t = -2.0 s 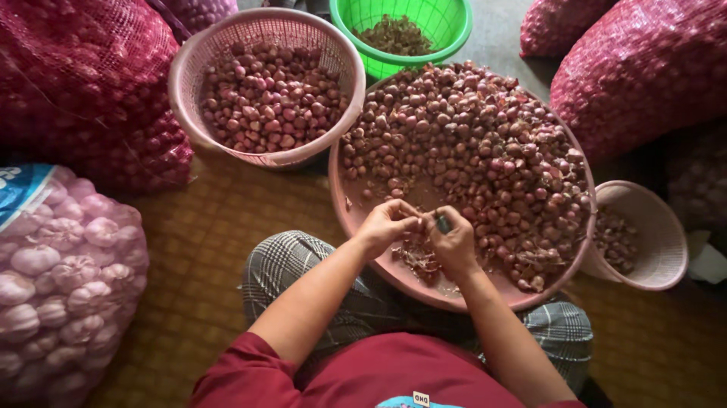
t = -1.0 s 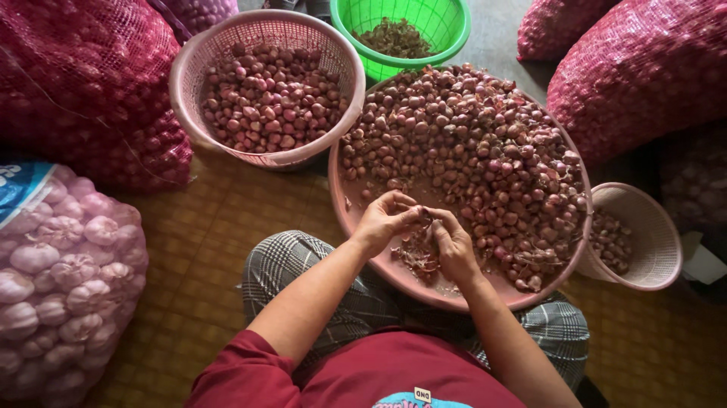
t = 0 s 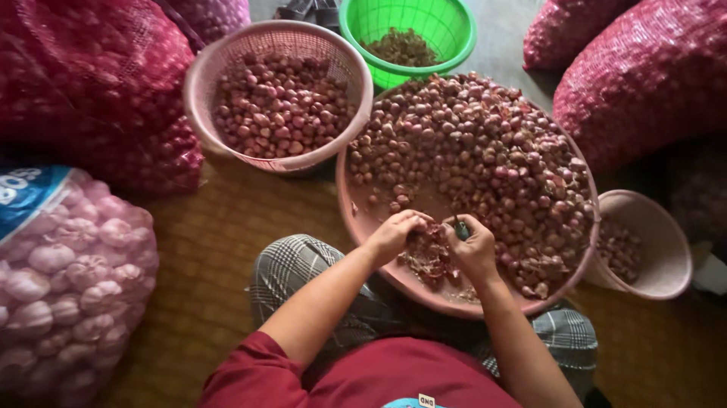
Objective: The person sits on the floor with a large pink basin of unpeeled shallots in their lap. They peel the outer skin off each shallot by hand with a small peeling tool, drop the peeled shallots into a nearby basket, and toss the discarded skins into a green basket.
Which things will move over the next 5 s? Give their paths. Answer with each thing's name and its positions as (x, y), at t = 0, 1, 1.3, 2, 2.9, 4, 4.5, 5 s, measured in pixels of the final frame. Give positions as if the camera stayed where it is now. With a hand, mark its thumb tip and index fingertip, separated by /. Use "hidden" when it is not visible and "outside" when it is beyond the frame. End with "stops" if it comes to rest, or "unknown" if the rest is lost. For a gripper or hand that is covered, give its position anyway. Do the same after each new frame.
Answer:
small green-handled knife: (460, 228) (444, 243) (446, 244) (444, 233) (440, 234) (440, 238) stops
left hand: (420, 218)/(430, 220) (428, 228)/(428, 222) (417, 219)/(423, 216) (394, 201)/(391, 200) (423, 222)/(421, 220) (424, 228)/(426, 222) (425, 229)/(426, 225) (431, 236)/(429, 234)
right hand: (444, 227)/(444, 223) (448, 233)/(437, 221) (448, 233)/(437, 218) (442, 230)/(438, 218) (441, 228)/(436, 216) (445, 235)/(435, 218) (444, 235)/(432, 222) (437, 233)/(429, 223)

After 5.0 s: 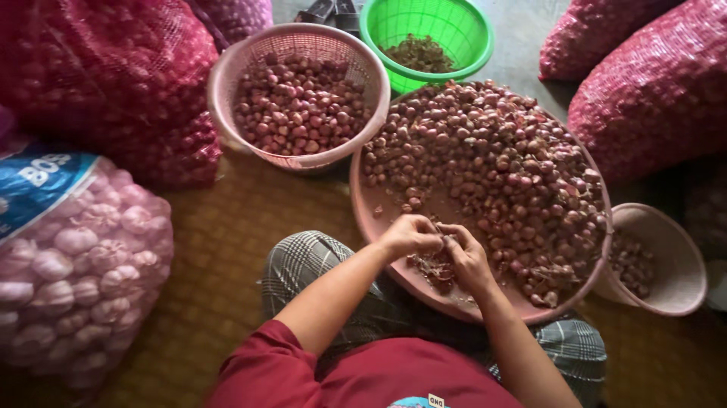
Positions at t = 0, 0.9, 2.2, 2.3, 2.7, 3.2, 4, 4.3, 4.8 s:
small green-handled knife: (446, 244) (454, 239) (457, 243) (461, 244) (463, 243) (449, 254) (460, 242) stops
left hand: (440, 240)/(438, 238) (435, 221)/(434, 218) (441, 247)/(440, 238) (443, 250)/(442, 237) (436, 246)/(439, 237) (430, 236)/(429, 230) (432, 229)/(433, 225) (439, 236)/(438, 234) (444, 243)/(445, 241)
right hand: (447, 237)/(439, 227) (439, 243)/(443, 230) (448, 243)/(447, 235) (448, 242)/(446, 239) (448, 239)/(448, 243) (451, 245)/(445, 234) (448, 243)/(449, 233) (447, 243)/(446, 236) (447, 245)/(448, 240)

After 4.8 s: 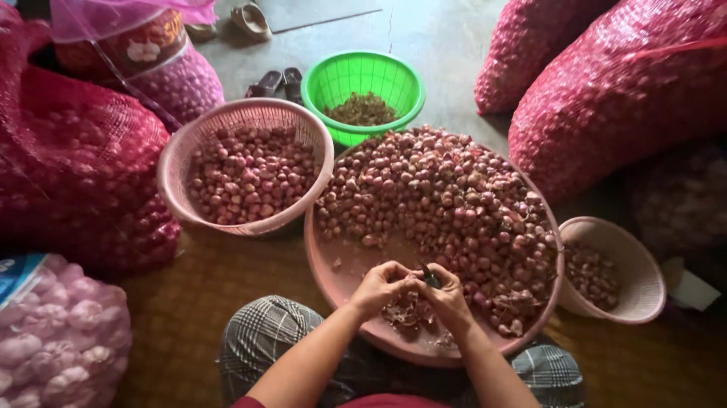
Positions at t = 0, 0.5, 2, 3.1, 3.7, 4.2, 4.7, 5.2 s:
small purple shallot: (413, 277) (410, 273) (408, 272) (404, 272) (405, 268) (403, 266) (404, 266) (409, 268)
left hand: (413, 280)/(414, 278) (413, 275)/(409, 275) (405, 275)/(410, 269) (406, 277)/(406, 269) (403, 274)/(403, 262) stops
right hand: (416, 281)/(417, 276) (418, 274)/(415, 271) (426, 276)/(419, 272) (428, 279)/(415, 271) (428, 280)/(418, 265) (428, 281)/(418, 265) (431, 277)/(418, 266) (432, 272)/(421, 260)

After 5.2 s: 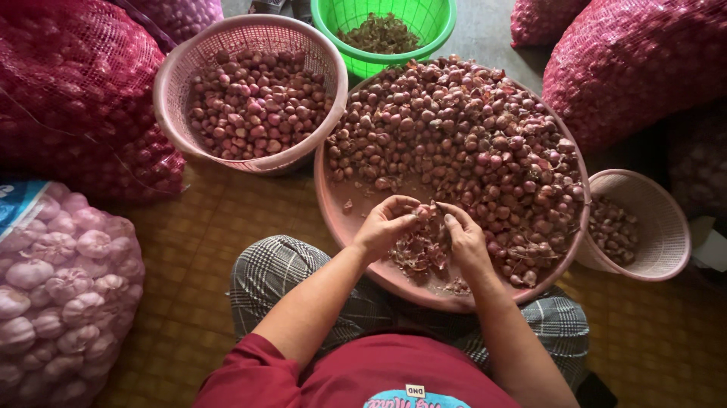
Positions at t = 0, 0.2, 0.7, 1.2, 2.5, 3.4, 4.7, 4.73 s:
small green-handled knife: (442, 228) (441, 233) (447, 223) (447, 221) (456, 217) (439, 227) (430, 230) (429, 230)
left hand: (414, 214)/(416, 203) (413, 212)/(414, 201) (409, 209)/(417, 203) (392, 192)/(400, 203) (430, 217)/(431, 208) (418, 216)/(420, 208) (424, 226)/(420, 222) (424, 225)/(421, 221)
right hand: (447, 216)/(436, 204) (443, 222)/(433, 206) (439, 224)/(435, 211) (432, 224)/(430, 215) (443, 216)/(438, 215) (443, 224)/(436, 206) (430, 222)/(424, 217) (430, 222)/(424, 217)

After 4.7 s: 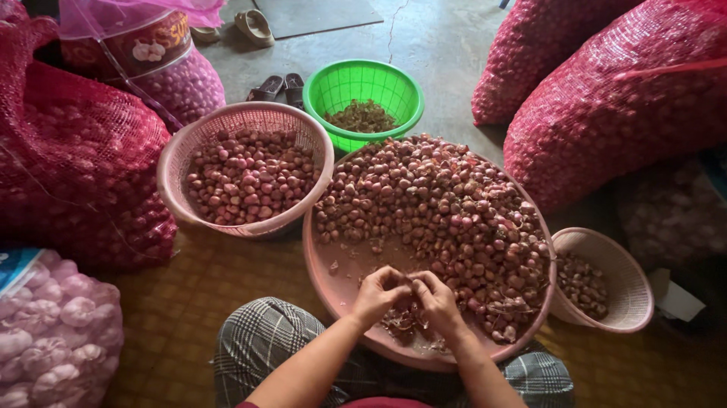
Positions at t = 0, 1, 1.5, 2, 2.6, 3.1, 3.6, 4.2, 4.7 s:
small green-handled knife: (413, 290) (420, 294) (419, 294) (420, 296) (419, 294) (419, 295) (424, 293) (421, 293) (435, 286)
left hand: (408, 286)/(405, 282) (401, 279)/(399, 273) (402, 284)/(397, 272) (401, 281)/(397, 272) (405, 284)/(400, 277) (399, 278)/(399, 271) (399, 277)/(397, 267) (403, 283)/(397, 272) (408, 291)/(404, 281)
right hand: (414, 282)/(408, 277) (423, 284)/(411, 277) (422, 286)/(411, 276) (422, 285)/(409, 275) (422, 282)/(411, 280) (422, 284)/(409, 277) (426, 284)/(415, 271) (419, 286)/(411, 274) (420, 286)/(429, 263)

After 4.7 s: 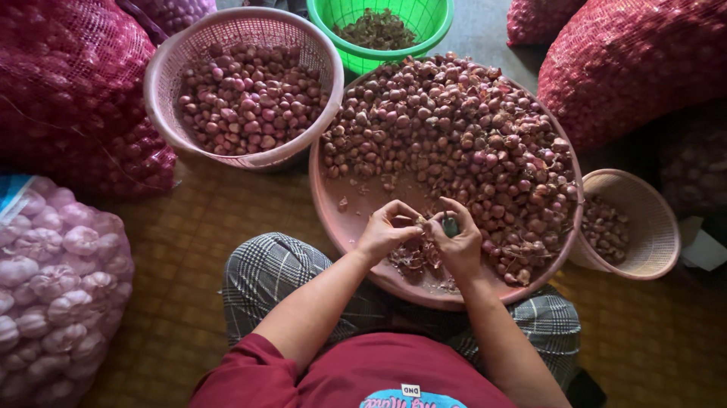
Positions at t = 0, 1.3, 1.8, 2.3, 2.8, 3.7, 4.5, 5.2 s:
small green-handled knife: (448, 223) (456, 222) (447, 220) (441, 224) (441, 225) (428, 234) (428, 232) (493, 189)
small purple shallot: hidden (394, 196) (417, 218) (421, 220) (420, 219) (413, 217) (412, 215) hidden
left hand: (419, 228)/(416, 217) (396, 199)/(399, 191) (421, 216)/(421, 218) (418, 221)/(419, 216) (415, 220)/(417, 215) (413, 220)/(410, 213) (412, 219)/(409, 212) (392, 171)/(388, 157)
right hand: (432, 223)/(443, 200) (440, 224)/(443, 209) (430, 224)/(428, 216) (429, 225)/(428, 221) (426, 225)/(425, 224) (434, 227)/(423, 214) (429, 226)/(420, 214) (489, 196)/(498, 184)

